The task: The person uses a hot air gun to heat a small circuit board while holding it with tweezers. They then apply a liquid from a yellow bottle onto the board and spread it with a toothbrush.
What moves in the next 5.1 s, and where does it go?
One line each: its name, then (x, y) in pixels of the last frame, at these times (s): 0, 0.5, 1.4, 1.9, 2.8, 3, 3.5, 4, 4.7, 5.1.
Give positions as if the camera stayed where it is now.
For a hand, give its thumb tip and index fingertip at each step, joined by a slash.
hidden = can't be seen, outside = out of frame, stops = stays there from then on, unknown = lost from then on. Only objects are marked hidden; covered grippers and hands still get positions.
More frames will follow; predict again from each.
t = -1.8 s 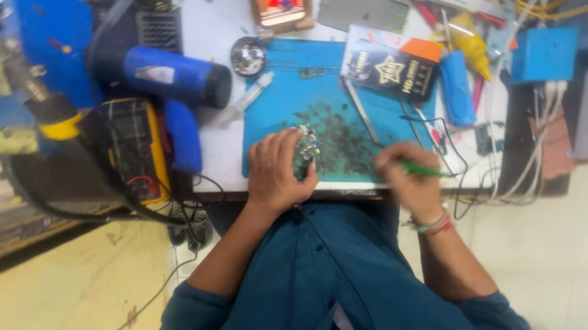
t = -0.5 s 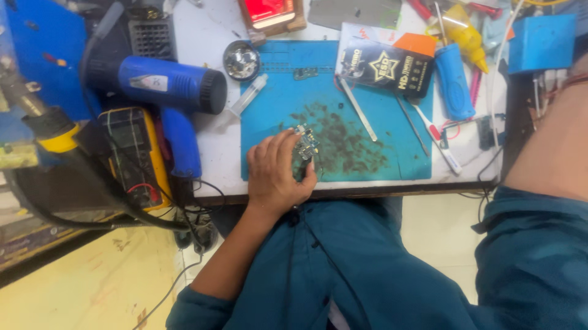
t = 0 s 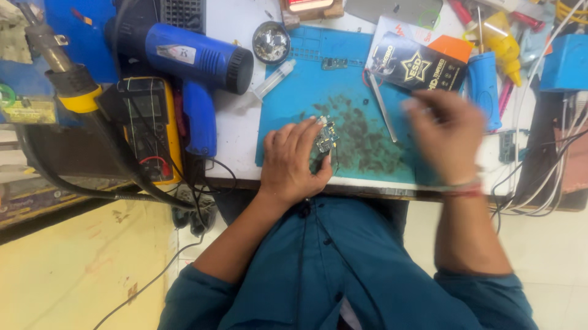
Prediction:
metal tweezers: (382, 107) (418, 97) (417, 152) (397, 157) (383, 140) (394, 139) (378, 142) (403, 138) (409, 132) (384, 143)
small round metal tin: (271, 42) (271, 42) (285, 37) (343, 140) (342, 136) (342, 137) (341, 136) (333, 126) (332, 125) (297, 96)
left hand: (325, 160)/(318, 123) (319, 159)/(313, 124) (300, 55)/(272, 14) (358, 156)/(337, 118) (357, 154)/(336, 116) (355, 154)/(333, 120) (353, 158)/(333, 117) (350, 147)/(327, 102) (352, 145)/(327, 97) (325, 128)/(299, 91)
right hand: (414, 109)/(421, 101) (422, 110)/(428, 108) (394, 140)/(402, 128) (372, 144)/(375, 136) (360, 136)/(362, 124) (369, 131)/(370, 123) (353, 137)/(355, 126) (385, 135)/(385, 126) (390, 126)/(391, 118) (368, 142)/(371, 129)

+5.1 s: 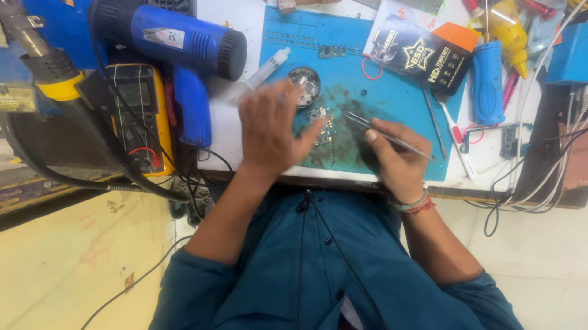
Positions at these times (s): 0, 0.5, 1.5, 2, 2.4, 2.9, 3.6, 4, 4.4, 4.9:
metal tweezers: (389, 137) (369, 151) (357, 167) (353, 168) (353, 168) (354, 168) (368, 153) (377, 143) (378, 132) (377, 124)
left hand: (329, 119)/(302, 80) (328, 147)/(314, 104) (328, 147)/(313, 111) (318, 149)/(314, 114) (321, 148)/(316, 114) (321, 148)/(315, 120) (323, 149)/(321, 131) stops
right hand: (372, 135)/(376, 122) (357, 149)/(360, 138) (348, 164)/(345, 155) (343, 169)/(338, 160) (343, 168)/(337, 160) (346, 169)/(341, 161) (354, 151)/(357, 141) (364, 137)/(362, 135) (363, 125)/(364, 130) (363, 116)/(364, 127)

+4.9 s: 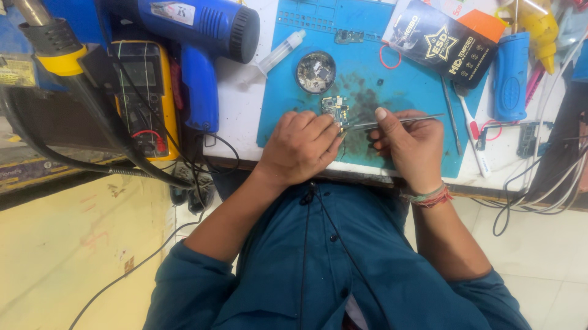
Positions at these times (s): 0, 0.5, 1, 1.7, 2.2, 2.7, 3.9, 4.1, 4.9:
small phone circuit board: (334, 114) (333, 112) (337, 119) (338, 125) (335, 121) (340, 143) (340, 143) (340, 143) (331, 121)
metal tweezers: (395, 121) (393, 118) (401, 123) (392, 120) (411, 122) (419, 136) (286, 176) (316, 185) (351, 108)
black and yellow hot air gun: (65, 64) (65, 64) (65, 64) (65, 64) (65, 64) (59, 65) (306, 154) (270, 162) (252, 136)
left hand: (339, 141)/(338, 126) (338, 140)/(337, 127) (338, 140)/(337, 127) (337, 144)/(338, 129) (332, 148)/(331, 128) (121, 141)/(99, 139) (262, 218)/(221, 148) (229, 199)/(228, 171) (237, 106)/(235, 108)
right hand: (381, 112)/(381, 123) (380, 108)/(382, 120) (392, 112)/(390, 123) (383, 107)/(383, 120) (407, 111)/(401, 118) (412, 129)/(413, 126) (271, 183)/(261, 169) (294, 203)/(295, 198) (333, 141)/(338, 99)

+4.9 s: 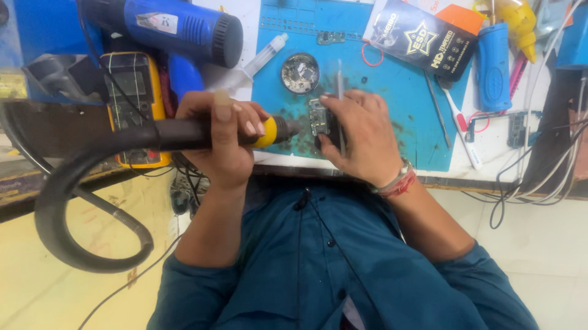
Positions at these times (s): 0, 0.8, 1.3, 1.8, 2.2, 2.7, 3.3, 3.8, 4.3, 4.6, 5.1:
metal tweezers: (341, 105) (378, 145) (372, 155) (372, 155) (372, 156) (372, 156) (363, 161) (366, 159) (373, 139) (346, 122) (375, 149)
black and yellow hot air gun: (241, 132) (272, 144) (276, 144) (275, 145) (275, 146) (276, 147) (275, 149) (275, 150) (273, 152) stops
left hand: (226, 105)/(225, 107) (274, 125)/(273, 133) (279, 129)/(279, 136) (279, 133)/(279, 138) (279, 132)/(279, 139) (280, 133)/(280, 140) (281, 135)/(280, 145) (282, 135)/(281, 144) (279, 137)/(278, 148) (275, 140)/(273, 149) (283, 139)/(281, 146)
right hand: (325, 138)/(327, 97) (360, 143)/(363, 129) (353, 149)/(353, 141) (353, 149)/(354, 141) (352, 151)/(352, 142) (354, 151)/(354, 142) (348, 153)/(350, 144) (350, 153)/(351, 142) (355, 137)/(352, 120) (329, 140)/(334, 101) (366, 144)/(365, 120)

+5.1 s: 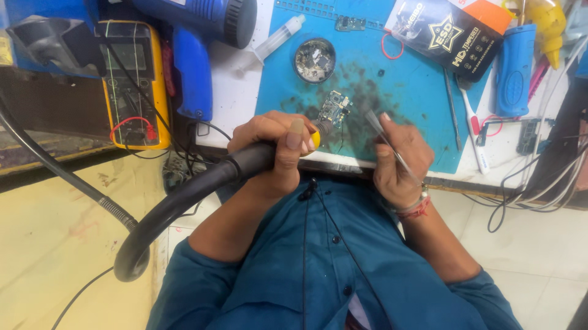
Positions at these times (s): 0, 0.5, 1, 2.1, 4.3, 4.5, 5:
metal tweezers: (390, 145) (378, 151) stops
right hand: (380, 139)/(382, 113) (362, 146)/(365, 135) stops

